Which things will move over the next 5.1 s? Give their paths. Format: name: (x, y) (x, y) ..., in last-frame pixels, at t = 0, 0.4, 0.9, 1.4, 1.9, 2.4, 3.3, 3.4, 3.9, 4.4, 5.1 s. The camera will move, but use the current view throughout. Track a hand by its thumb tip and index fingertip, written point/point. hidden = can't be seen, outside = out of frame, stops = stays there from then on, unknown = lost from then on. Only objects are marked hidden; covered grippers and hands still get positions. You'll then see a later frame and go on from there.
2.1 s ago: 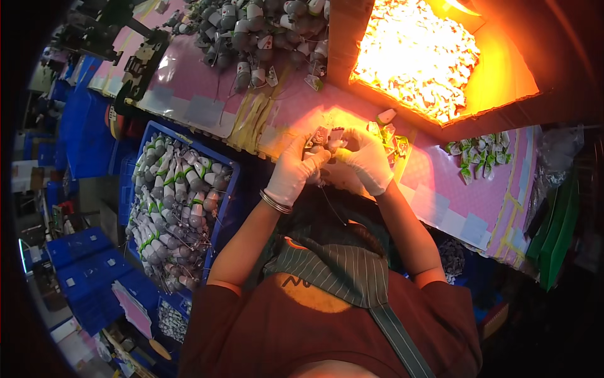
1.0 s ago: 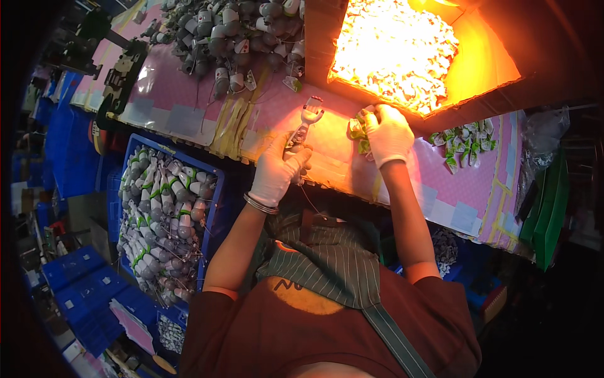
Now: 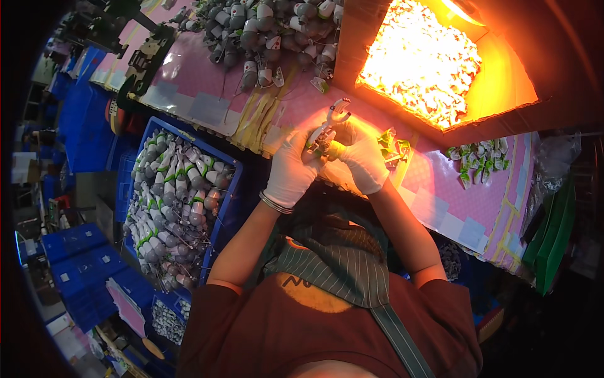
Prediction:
gray toy figure with green collar: (315, 150) (312, 158) (300, 189) (159, 185) (147, 161) hidden hidden hidden hidden hidden hidden
gray toy figure with green collar: hidden hidden hidden hidden hidden (262, 66) (312, 149) (316, 152) (312, 153) (307, 150) (306, 151)
white plastic toy shell half: (355, 128) (335, 132) (310, 174) (151, 163) hidden hidden hidden hidden hidden hidden hidden
left hand: (323, 156)/(321, 129) (323, 161)/(318, 140) (312, 179)/(314, 185) (164, 176)/(159, 173) (155, 166)/(149, 155) (261, 68)/(251, 63) (308, 150)/(315, 147) (309, 148)/(319, 148) (316, 165)/(309, 138) (313, 152)/(305, 136) (316, 158)/(307, 140)
right hand: (322, 144)/(323, 132) (328, 140)/(322, 143) (333, 171)/(321, 165) (319, 153)/(310, 132) (327, 153)/(322, 138) (327, 157)/(323, 145) (336, 125)/(324, 129) (337, 124)/(326, 124) (325, 142)/(319, 142) (327, 142)/(317, 151) (320, 147)/(318, 145)

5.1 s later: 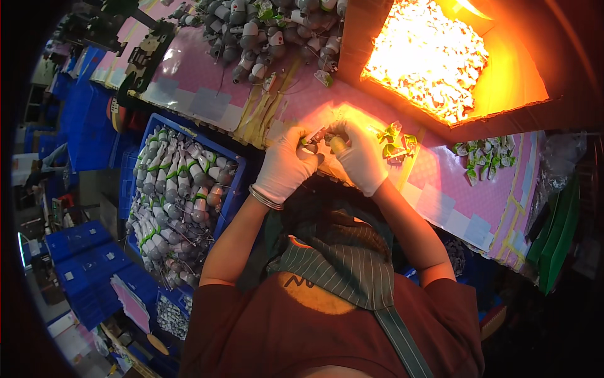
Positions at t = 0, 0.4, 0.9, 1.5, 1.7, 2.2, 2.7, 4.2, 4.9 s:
left hand: (321, 153)/(312, 135) (326, 156)/(319, 140) (328, 156)/(320, 139) (327, 158)/(324, 141) (325, 154)/(322, 130) (326, 145)/(323, 131) (330, 145)/(322, 127) (330, 148)/(325, 137) (326, 141)/(321, 129)
right hand: (325, 142)/(323, 140) (332, 137)/(329, 128) (335, 137)/(330, 129) (332, 133)/(330, 125) (329, 137)/(326, 132) (333, 129)/(331, 119) (329, 135)/(326, 127) (335, 134)/(331, 128) (332, 132)/(331, 118)

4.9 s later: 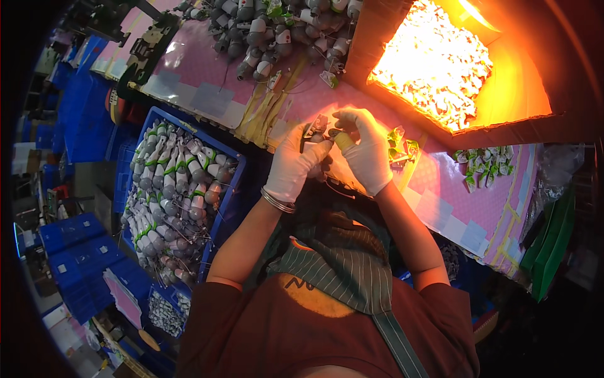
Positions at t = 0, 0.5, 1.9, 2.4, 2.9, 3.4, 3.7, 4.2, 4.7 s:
gray toy figure with green collar: (316, 145) (319, 146) (316, 142) (313, 141) (309, 141) (304, 141) stops
left hand: (329, 143)/(324, 131) (329, 144)/(328, 134) (329, 141)/(325, 134) (325, 143)/(318, 126) (324, 141)/(318, 128) (319, 141)/(313, 126) (315, 141)/(311, 132) (318, 142)/(311, 125) (315, 145)/(307, 124)
right hand: (336, 133)/(335, 119) (334, 129)/(335, 115) (335, 128)/(334, 119) (326, 127)/(328, 119) (327, 132)/(324, 122) (327, 143)/(314, 127) (328, 147)/(318, 129) (327, 146)/(318, 126) (324, 146)/(313, 124)

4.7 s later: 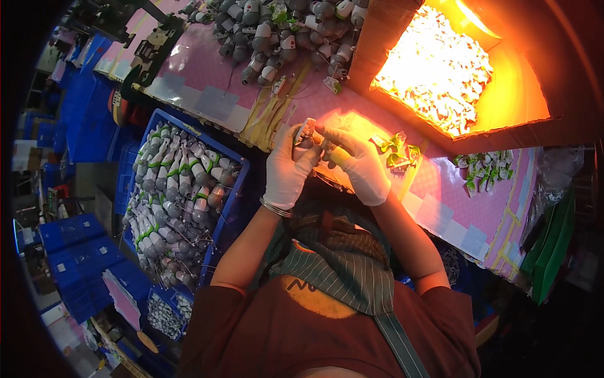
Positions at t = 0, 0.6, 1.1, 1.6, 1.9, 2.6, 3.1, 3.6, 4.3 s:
left hand: (319, 150)/(311, 129) (322, 149)/(313, 130) (324, 146)/(316, 130) (322, 148)/(317, 133) (322, 152)/(316, 132) (325, 150)/(321, 136) (322, 149)/(318, 135) (321, 149)/(318, 139) (321, 154)/(316, 142)
right hand: (328, 151)/(317, 129) (328, 148)/(319, 123) (330, 143)/(324, 123) (329, 145)/(319, 127) (329, 146)/(319, 130) (334, 140)/(329, 125) (326, 143)/(318, 131) (325, 147)/(318, 135) (323, 139)/(316, 133)

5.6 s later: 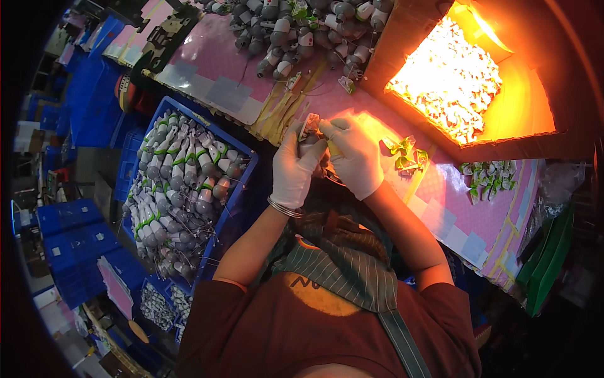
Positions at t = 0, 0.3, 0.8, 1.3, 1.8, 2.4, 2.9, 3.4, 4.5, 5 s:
gray toy figure with green collar: (311, 141) (310, 140) (310, 137) (308, 137) (307, 137) (310, 141) (317, 142) (324, 143) (337, 151) (325, 156)
left hand: (323, 141)/(316, 125) (323, 140)/(317, 121) (321, 136)/(317, 124) (322, 141)/(313, 123) (320, 144)/(307, 117) (322, 148)/(313, 122) (326, 139)/(325, 129) (331, 140)/(331, 126) (343, 149)/(342, 137) (334, 150)/(333, 142)
right hand: (330, 138)/(320, 124) (326, 138)/(317, 124) (327, 142)/(318, 126) (331, 140)/(320, 123) (332, 141)/(321, 121) (325, 151)/(317, 131) (375, 127)/(370, 109) (427, 104)/(426, 96) (433, 94)/(434, 90) (433, 55)/(435, 51)

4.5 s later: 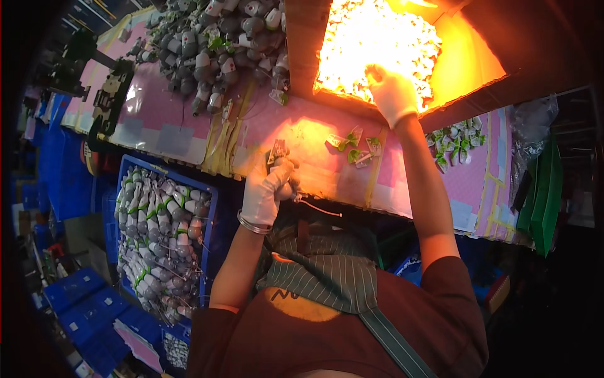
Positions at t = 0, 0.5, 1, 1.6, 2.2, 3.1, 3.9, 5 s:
gray toy figure with green collar: (282, 168) (274, 175) (279, 173) (279, 179) (289, 173) (294, 177) (296, 165) (270, 168)
white plastic toy shell half: hidden hidden hidden hidden (322, 140) (315, 142) (311, 134) (276, 131)
left hand: (286, 165)/(285, 152) (280, 168)/(279, 159) (284, 165)/(287, 164) (288, 173)/(288, 166) (299, 173)/(295, 165) (306, 176)/(301, 159) (308, 166)/(301, 150) (283, 168)/(275, 153)
right hand: (367, 78)/(369, 73) (360, 37)/(363, 32) (356, 42)/(359, 38) (347, 61)/(350, 61) (320, 150)/(310, 131) (312, 147)/(309, 142) (301, 141)/(301, 130) (288, 161)/(287, 154)

